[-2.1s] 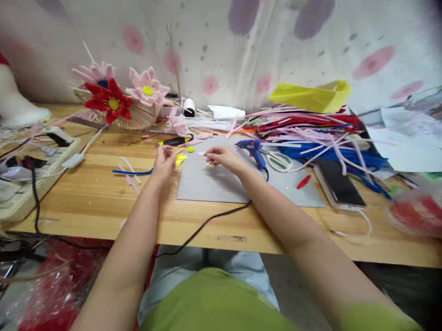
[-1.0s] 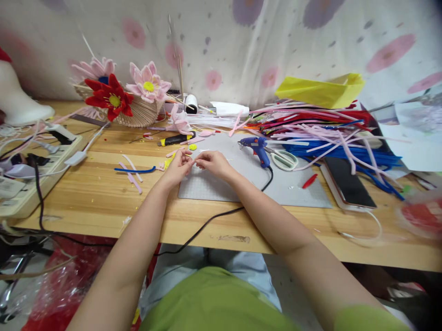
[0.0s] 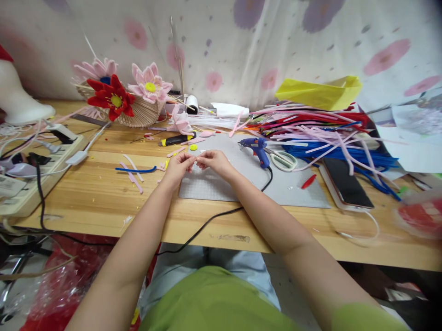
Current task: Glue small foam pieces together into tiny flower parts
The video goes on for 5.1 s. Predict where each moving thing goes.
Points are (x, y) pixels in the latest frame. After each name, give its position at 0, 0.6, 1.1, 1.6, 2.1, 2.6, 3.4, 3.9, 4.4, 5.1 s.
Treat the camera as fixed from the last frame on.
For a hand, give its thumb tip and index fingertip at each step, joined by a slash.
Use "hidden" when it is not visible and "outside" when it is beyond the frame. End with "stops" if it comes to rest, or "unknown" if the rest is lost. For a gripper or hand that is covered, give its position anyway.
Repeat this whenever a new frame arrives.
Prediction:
tiny whitish foam piece: (195, 159) hidden hidden hidden hidden hidden hidden hidden (215, 157) (190, 156)
left hand: (197, 156)/(192, 160) (161, 139)/(157, 151) (164, 150)/(162, 150) (163, 153)/(162, 152) (165, 150)/(165, 151) (180, 153)/(178, 153) (211, 153)/(212, 137) (207, 155)/(212, 136) (213, 161)/(212, 155) (190, 155)/(189, 157)
right hand: (194, 159)/(197, 161) (199, 134)/(206, 140) (213, 150)/(208, 144) (214, 147)/(211, 139) (212, 146)/(215, 140) (215, 147)/(214, 143) (215, 148)/(213, 143) (224, 147)/(228, 142) (217, 157)/(220, 151) (220, 158)/(221, 160)

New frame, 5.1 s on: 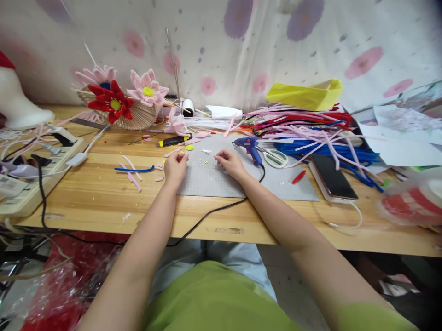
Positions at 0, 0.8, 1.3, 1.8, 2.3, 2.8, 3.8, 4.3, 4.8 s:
blue hot glue gun: (249, 145) (249, 145) (251, 143) (232, 157) (230, 159) (231, 158) (230, 158) (247, 147) (250, 147)
tiny whitish foam piece: (186, 156) (199, 162) (203, 165) (203, 164) (203, 164) (203, 165) (204, 165) (201, 162) (170, 147)
left hand: (187, 155)/(186, 157) (199, 162)/(198, 164) (203, 166)/(202, 167) (201, 166)/(200, 168) (202, 165)/(200, 168) (202, 166)/(201, 168) (202, 165)/(201, 168) (201, 160)/(200, 163) (173, 146)/(170, 149)
right hand: (215, 157)/(217, 159) (248, 164)/(253, 169) (244, 148)/(247, 150) (225, 161)/(231, 169) (222, 164)/(225, 167) (223, 163)/(226, 166) (223, 164)/(223, 164) (239, 151)/(242, 156) (249, 159)/(258, 155)

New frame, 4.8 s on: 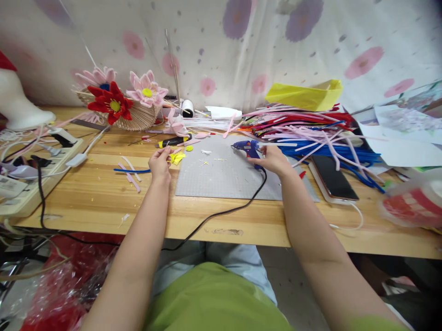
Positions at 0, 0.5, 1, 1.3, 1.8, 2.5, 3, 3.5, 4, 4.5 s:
tiny whitish foam piece: (169, 148) (164, 148) (157, 146) (152, 147) (151, 147) (178, 150) (203, 164) stops
small yellow foam piece: hidden hidden (166, 163) (166, 163) (168, 162) (195, 152) (206, 164) stops
left hand: (172, 147)/(169, 150) (166, 146)/(163, 149) (159, 145)/(157, 149) (154, 147)/(152, 151) (153, 145)/(152, 151) (179, 150)/(178, 153) (202, 163)/(200, 166) stops
right hand: (248, 160)/(257, 155) (204, 157)/(205, 159) (175, 162)/(169, 159) (172, 162)/(164, 159) (174, 163)/(165, 157) (194, 154)/(199, 145) (208, 166)/(212, 158) stops

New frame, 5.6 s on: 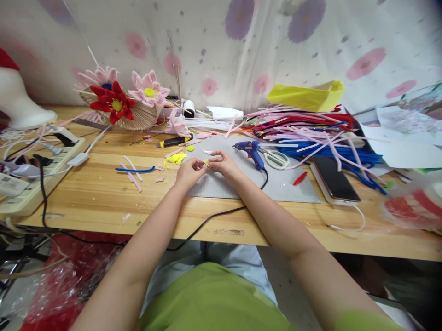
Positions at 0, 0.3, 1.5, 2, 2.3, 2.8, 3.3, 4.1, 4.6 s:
left hand: (207, 167)/(204, 166) (208, 165)/(204, 165) (206, 164)/(204, 165) (204, 164)/(205, 166) (203, 163)/(204, 166) (206, 162)/(205, 166) (208, 164)/(207, 167) (205, 160)/(205, 167) (205, 158)/(205, 164)

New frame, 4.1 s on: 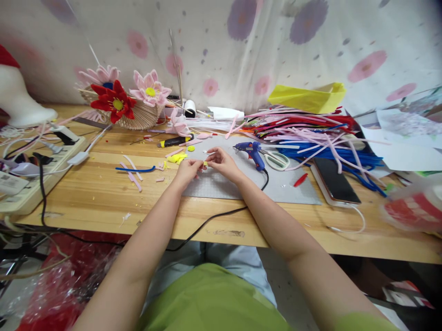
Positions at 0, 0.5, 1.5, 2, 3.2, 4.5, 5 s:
left hand: (205, 161)/(206, 167) (206, 158)/(205, 165) (205, 154)/(202, 158) (207, 155)/(204, 160) (209, 156)/(203, 160) (210, 156)/(204, 161) (207, 157)/(196, 160)

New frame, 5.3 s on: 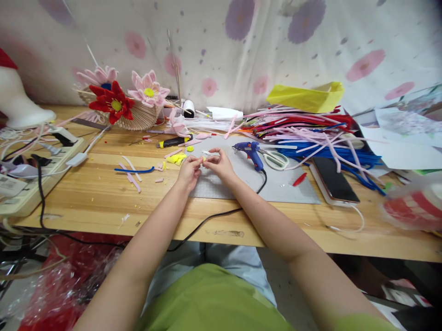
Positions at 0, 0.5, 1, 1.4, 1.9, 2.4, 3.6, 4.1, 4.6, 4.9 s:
left hand: (207, 158)/(195, 162) (208, 156)/(204, 161) (208, 157)/(200, 161) (205, 160)/(195, 163) (207, 158)/(199, 162) (207, 158)/(205, 160) (207, 156)/(205, 160) (204, 160)/(202, 161) stops
right hand: (203, 163)/(210, 153) (205, 160)/(213, 152) (203, 164)/(210, 153) (202, 165)/(209, 155) (203, 163)/(211, 155) (203, 163)/(212, 155) (205, 162)/(213, 155) (208, 163)/(214, 155) (244, 158)/(249, 155) (240, 149)/(241, 153)

